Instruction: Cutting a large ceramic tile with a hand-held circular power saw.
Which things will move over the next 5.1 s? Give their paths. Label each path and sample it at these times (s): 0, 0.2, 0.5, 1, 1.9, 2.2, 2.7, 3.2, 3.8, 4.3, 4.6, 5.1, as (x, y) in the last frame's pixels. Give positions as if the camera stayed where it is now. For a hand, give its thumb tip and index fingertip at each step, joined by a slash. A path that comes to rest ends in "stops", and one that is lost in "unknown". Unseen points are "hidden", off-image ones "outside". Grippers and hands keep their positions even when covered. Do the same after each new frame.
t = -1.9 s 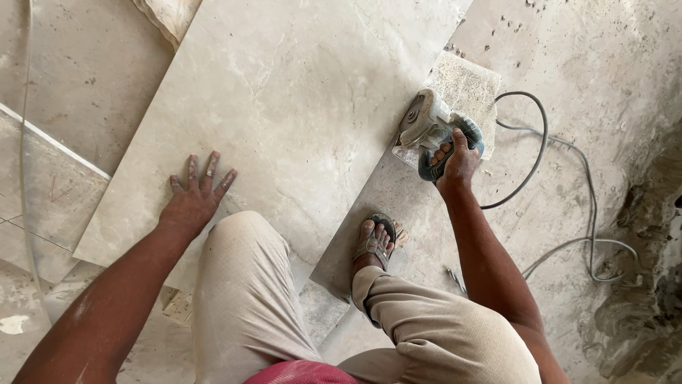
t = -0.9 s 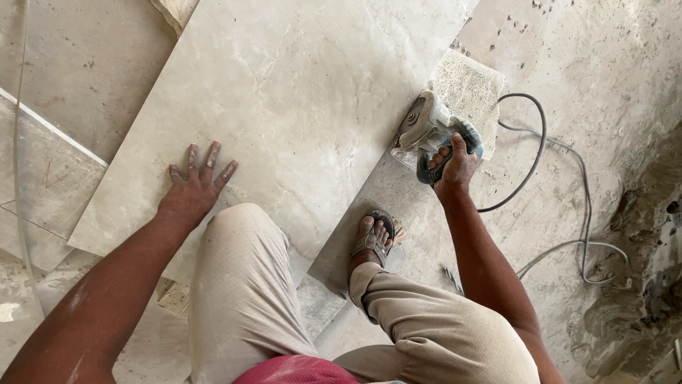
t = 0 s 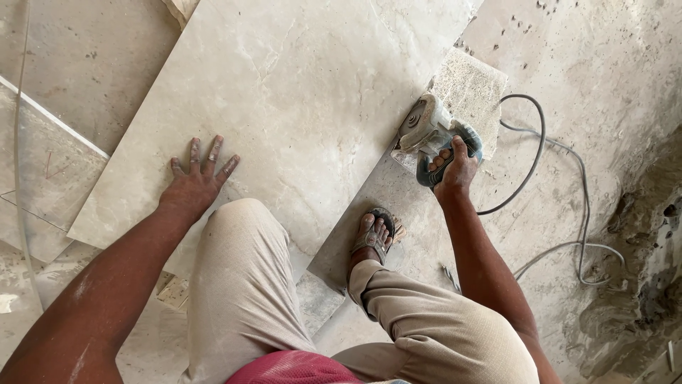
hand-held circular power saw: (435, 138) (433, 138) (434, 142) (433, 143) (430, 144) (428, 145) (428, 146) (427, 149) (425, 150) (427, 148) (425, 150) (422, 155)
right hand: (455, 138)/(454, 144) (454, 138)/(452, 144) (454, 141)/(452, 147) (452, 143)/(451, 148) (449, 146)/(449, 152) (447, 147)/(447, 153) (447, 148)/(447, 153) (444, 151)/(444, 155) (441, 153)/(442, 153) (439, 151)/(439, 156) (438, 152)/(438, 156) (439, 157)/(439, 161)

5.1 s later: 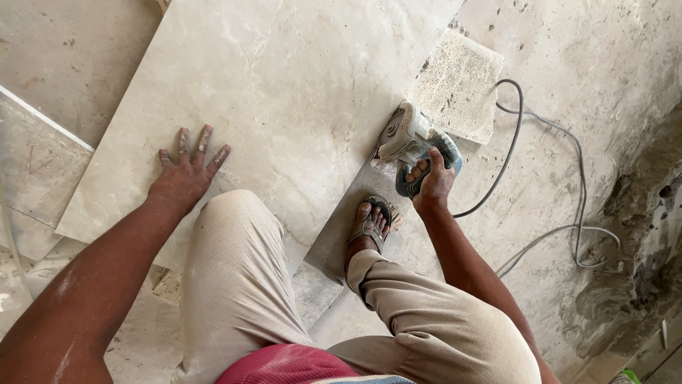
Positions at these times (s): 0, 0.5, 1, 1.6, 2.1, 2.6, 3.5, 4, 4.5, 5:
hand-held circular power saw: (415, 146) (414, 148) (413, 153) (411, 153) (413, 149) (447, 155) (466, 165) (464, 143) (463, 158) (444, 210)
left hand: (188, 185)/(227, 145) (192, 189)/(227, 146) (190, 188)/(228, 145) (185, 185)/(229, 146) (185, 178)/(231, 141) (187, 152)/(228, 120) (204, 172)/(242, 131) (204, 247)/(212, 205) (172, 227)/(210, 172) (182, 205)/(233, 152)
right hand: (432, 148)/(432, 152) (430, 150)/(430, 153) (430, 158)/(431, 161) (428, 158)/(428, 164) (437, 152)/(433, 152) (503, 129)/(477, 139) (506, 130)/(494, 140) (509, 108)/(502, 115) (504, 128)/(487, 135) (473, 186)/(461, 193)

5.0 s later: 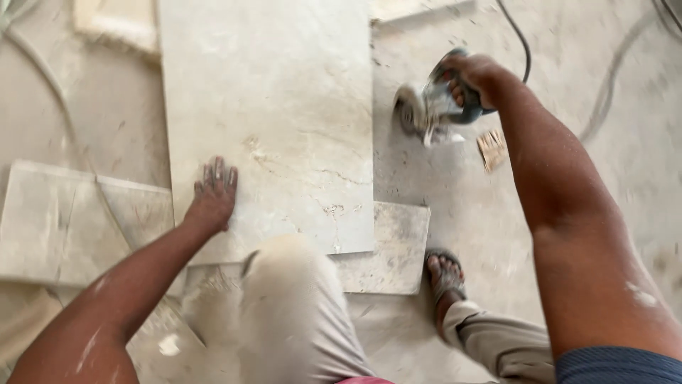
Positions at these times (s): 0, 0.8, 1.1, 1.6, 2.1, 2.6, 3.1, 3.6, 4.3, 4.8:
hand-held circular power saw: (439, 105) (442, 140) (457, 137) (435, 105) (417, 45) (411, 38) (409, 42) stops
left hand: (223, 226)/(234, 167) (223, 217)/(229, 155) (225, 224)/(236, 160) (234, 210)/(254, 149) (234, 206)/(256, 151) (230, 193)/(258, 154) stops
right hand: (447, 60)/(444, 77) (459, 95)/(455, 116) (476, 89)/(465, 112) (453, 75)/(450, 84) (422, 29)/(426, 33) (416, 27)/(420, 28) (414, 30)/(416, 33) stops

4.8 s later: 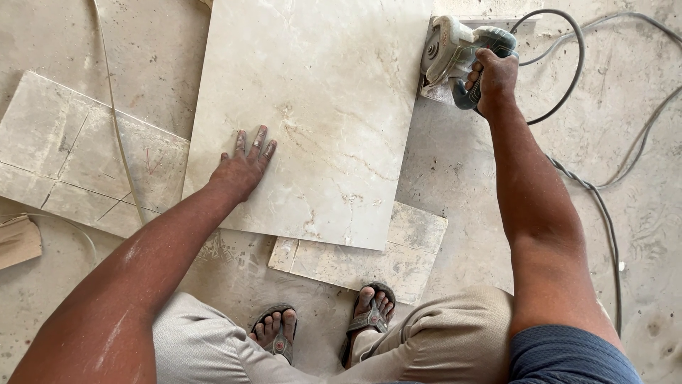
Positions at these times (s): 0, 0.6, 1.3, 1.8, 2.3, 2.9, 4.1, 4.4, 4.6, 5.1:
hand-held circular power saw: (464, 60) (462, 65) (462, 66) (464, 61) (463, 63) (463, 63) (461, 67) (462, 70) stops
right hand: (477, 52)/(481, 56) (477, 57)/(479, 62) (476, 59)/(479, 62) (476, 54)/(481, 56) (478, 57)/(480, 58) (478, 56)/(480, 60) (479, 61)/(480, 67) (479, 63)/(481, 68) stops

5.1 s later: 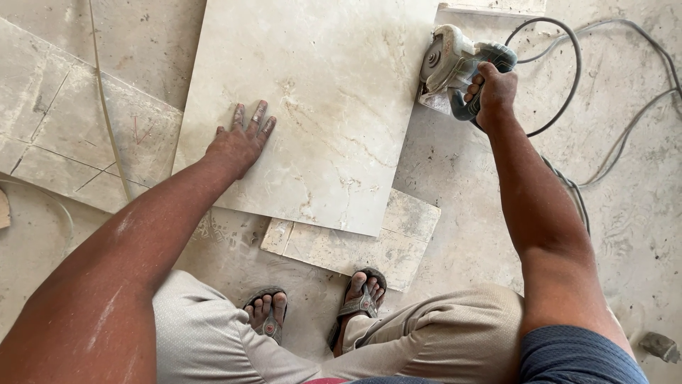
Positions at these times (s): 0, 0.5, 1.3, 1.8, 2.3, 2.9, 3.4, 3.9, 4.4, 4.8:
hand-held circular power saw: (461, 69) (462, 74) (463, 78) (463, 79) (463, 81) stops
right hand: (479, 66)/(480, 70) (480, 69)/(481, 75) (482, 74)/(483, 78) (482, 76)/(484, 80) stops

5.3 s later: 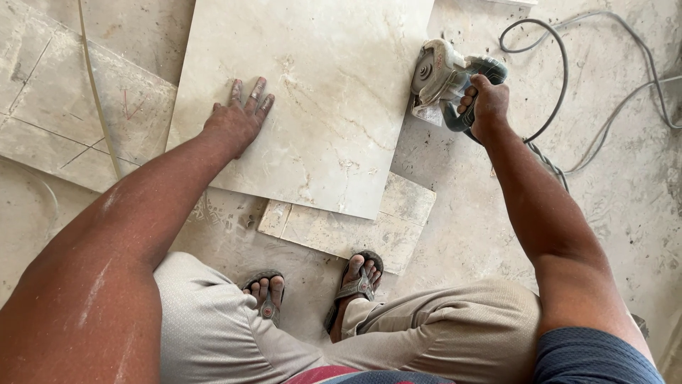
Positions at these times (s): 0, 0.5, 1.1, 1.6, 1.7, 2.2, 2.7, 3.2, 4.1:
hand-held circular power saw: (452, 83) (452, 86) (453, 94) (452, 96) (453, 95) (453, 90) (452, 93) (451, 92) (451, 99)

